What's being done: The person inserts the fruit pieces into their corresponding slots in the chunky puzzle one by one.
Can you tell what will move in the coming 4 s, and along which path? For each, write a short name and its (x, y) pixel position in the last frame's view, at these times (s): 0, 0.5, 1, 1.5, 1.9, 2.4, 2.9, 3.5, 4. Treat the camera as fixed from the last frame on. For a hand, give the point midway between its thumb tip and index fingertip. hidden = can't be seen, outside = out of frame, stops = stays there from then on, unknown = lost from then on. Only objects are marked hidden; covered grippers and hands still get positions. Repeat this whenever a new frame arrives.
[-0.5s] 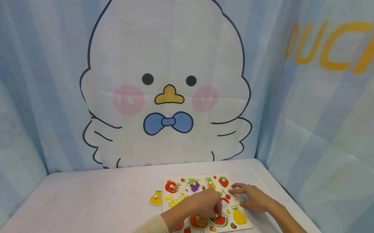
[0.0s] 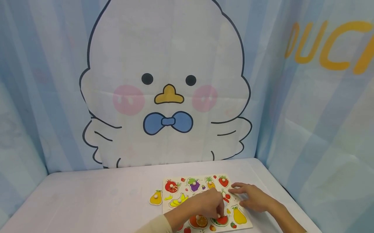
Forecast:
yellow pear puzzle piece: (156, 198) (156, 198) (156, 198) (156, 198) (156, 198) (156, 199) (156, 198) (155, 198) (171, 198)
left hand: (221, 216) (220, 216) (213, 210) (183, 196) (165, 195) (158, 196) (158, 197) (158, 197) (174, 197)

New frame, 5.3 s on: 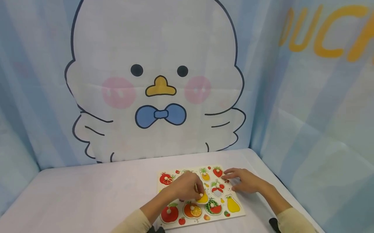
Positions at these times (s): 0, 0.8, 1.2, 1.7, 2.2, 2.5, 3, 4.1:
yellow pear puzzle piece: (202, 197) (210, 200) (217, 200) (225, 202) (232, 205) (233, 206) (233, 205) hidden
left hand: (203, 196) (212, 197) (217, 197) (224, 200) (231, 202) stops

